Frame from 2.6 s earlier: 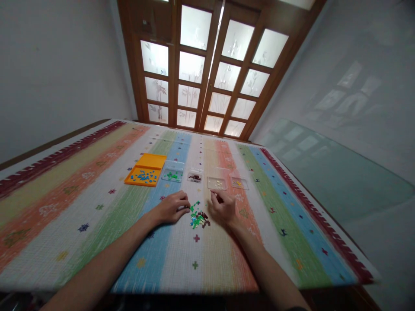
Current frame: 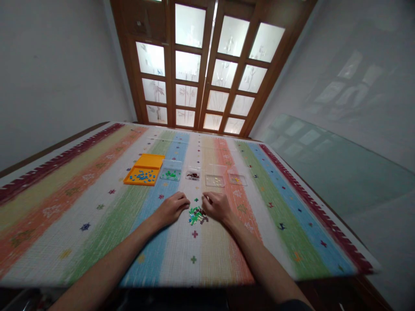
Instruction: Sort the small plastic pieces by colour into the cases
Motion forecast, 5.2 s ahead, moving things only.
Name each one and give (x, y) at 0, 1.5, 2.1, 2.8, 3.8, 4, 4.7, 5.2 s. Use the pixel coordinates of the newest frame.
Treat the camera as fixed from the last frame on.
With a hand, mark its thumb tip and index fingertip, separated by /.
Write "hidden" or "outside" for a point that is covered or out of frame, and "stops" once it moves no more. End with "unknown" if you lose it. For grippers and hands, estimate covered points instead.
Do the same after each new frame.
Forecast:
small green plastic piece: (189, 205) (168, 173) hidden hidden hidden hidden hidden hidden
small green plastic piece: hidden hidden (197, 199) (187, 191) hidden hidden hidden hidden
small green plastic piece: hidden hidden hidden hidden (193, 195) (194, 196) (167, 174) hidden
left hand: (188, 206)/(190, 208) (166, 175)/(171, 174) (196, 201)/(197, 200) (185, 192)/(186, 194) (191, 198)/(195, 201) (191, 198)/(194, 202) (167, 175)/(169, 175) (175, 182)/(178, 181)

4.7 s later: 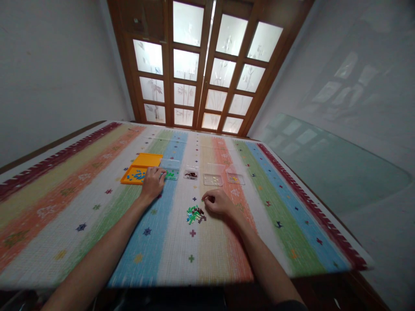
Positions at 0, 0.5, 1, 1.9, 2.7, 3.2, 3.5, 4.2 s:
small green plastic piece: hidden hidden (194, 200) (166, 173) hidden hidden hidden hidden
left hand: (165, 174)/(167, 175) (173, 181)/(176, 180) (194, 202)/(193, 206) (166, 173)/(167, 171) (185, 192)/(189, 191) (184, 194)/(188, 193) (185, 195)/(189, 195) (194, 202)/(198, 200)
right hand: (208, 201)/(200, 202) (204, 202)/(200, 204) (194, 200)/(194, 203) (199, 205)/(193, 206) (199, 208)/(194, 209) (198, 208)/(194, 208) (198, 208)/(194, 208) (196, 199)/(198, 201)

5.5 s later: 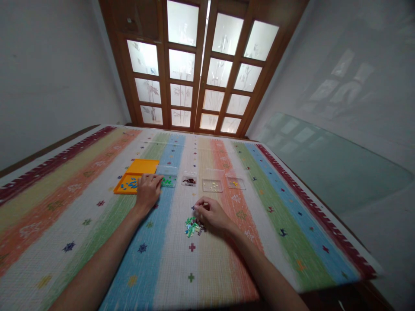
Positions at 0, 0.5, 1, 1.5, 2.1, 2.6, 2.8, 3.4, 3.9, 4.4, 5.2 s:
small green plastic piece: hidden (195, 204) (193, 206) (166, 179) hidden hidden hidden hidden hidden hidden hidden
small green plastic piece: hidden hidden hidden hidden hidden (189, 219) (187, 219) (161, 178) hidden hidden hidden
small green plastic piece: hidden hidden hidden hidden hidden hidden hidden hidden (196, 205) (192, 206) (163, 180)
left hand: (160, 180)/(163, 177) (192, 208)/(193, 204) (190, 208)/(194, 210) (164, 179)/(167, 179) (182, 208)/(188, 206) (187, 220)/(190, 222) (186, 219)/(186, 221) (160, 178)/(161, 179) (185, 204)/(190, 199) (189, 207)/(192, 207) (162, 182)/(163, 181)
right hand: (193, 207)/(196, 210) (194, 204)/(196, 209) (193, 206)/(194, 212) (199, 200)/(198, 205) (197, 215)/(197, 217) (195, 219)/(191, 219) (194, 220)/(191, 221) (197, 215)/(195, 216) (195, 205)/(199, 204) (193, 207)/(195, 205) (192, 218)/(190, 220)

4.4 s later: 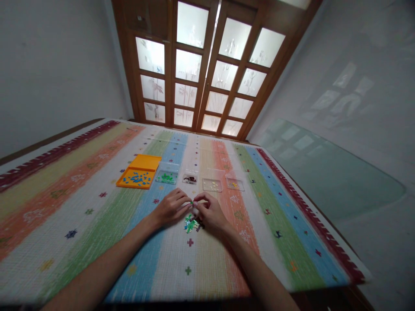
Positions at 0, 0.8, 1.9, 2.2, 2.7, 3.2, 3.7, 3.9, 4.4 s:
small green plastic piece: (192, 203) (164, 177) hidden hidden hidden hidden hidden hidden hidden
small green plastic piece: hidden (189, 214) (190, 203) (175, 179) (168, 177) hidden hidden hidden hidden
small green plastic piece: hidden hidden hidden hidden hidden (189, 214) (191, 204) (186, 197) (165, 177)
left hand: (189, 204)/(192, 204) (163, 178)/(164, 178) (189, 204)/(189, 205) (174, 181)/(174, 182) (167, 179)/(169, 179) (185, 208)/(186, 211) (189, 207)/(188, 209) (183, 199)/(184, 200) (164, 179)/(165, 179)
right hand: (193, 204)/(194, 203) (191, 215)/(189, 217) (192, 204)/(191, 205) (191, 209)/(189, 207) (188, 219)/(185, 217) (190, 214)/(189, 216) (191, 204)/(191, 205) (191, 205)/(189, 202) (191, 216)/(187, 214)

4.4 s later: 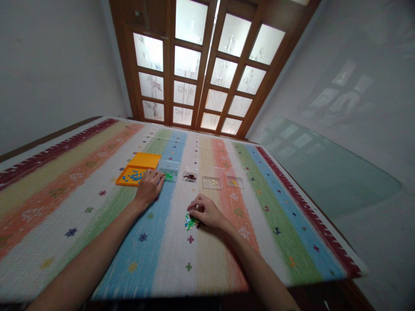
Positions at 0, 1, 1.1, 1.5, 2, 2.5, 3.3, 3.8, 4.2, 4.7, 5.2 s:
small green plastic piece: hidden (189, 216) (189, 216) (190, 211) (164, 175) hidden hidden hidden hidden hidden hidden
small green plastic piece: hidden hidden hidden hidden hidden hidden (191, 216) (191, 215) (168, 177) (165, 176) hidden
left hand: (164, 177)/(165, 177) (187, 218)/(189, 218) (187, 217)/(189, 219) (189, 211)/(188, 214) (164, 175)/(164, 176) (160, 176)/(166, 174) (188, 217)/(192, 219) (189, 214)/(190, 218) (168, 178)/(169, 179) (165, 177)/(167, 176) (162, 189)/(163, 192)
right hand: (191, 213)/(187, 212) (199, 204)/(195, 205) (199, 204)/(195, 205) (200, 203)/(196, 205) (200, 205)/(195, 205) (200, 205)/(195, 206) (198, 209)/(195, 211) (201, 214)/(195, 216) (199, 218)/(193, 219) (196, 220)/(192, 220) (200, 216)/(196, 218)

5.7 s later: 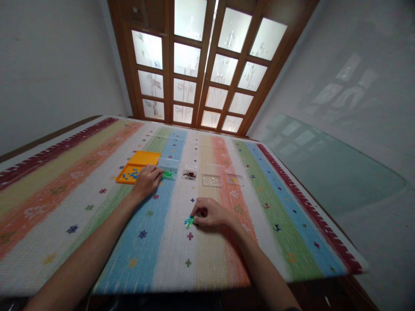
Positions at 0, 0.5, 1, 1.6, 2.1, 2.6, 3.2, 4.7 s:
small green plastic piece: hidden hidden hidden (192, 215) (193, 215) (194, 213) (196, 212) (165, 170)
left hand: (162, 174)/(163, 174) (160, 174)/(165, 173) (187, 216)/(190, 218) (187, 216)/(190, 220) (190, 218)/(190, 222) (194, 214)/(191, 217) (196, 215)/(195, 217) (162, 174)/(168, 170)
right hand: (196, 221)/(192, 219) (196, 219)/(191, 219) (199, 215)/(197, 217) (200, 217)/(197, 219) (200, 219)/(196, 219) (207, 209)/(201, 211) (202, 212)/(200, 213) (203, 212)/(200, 213)

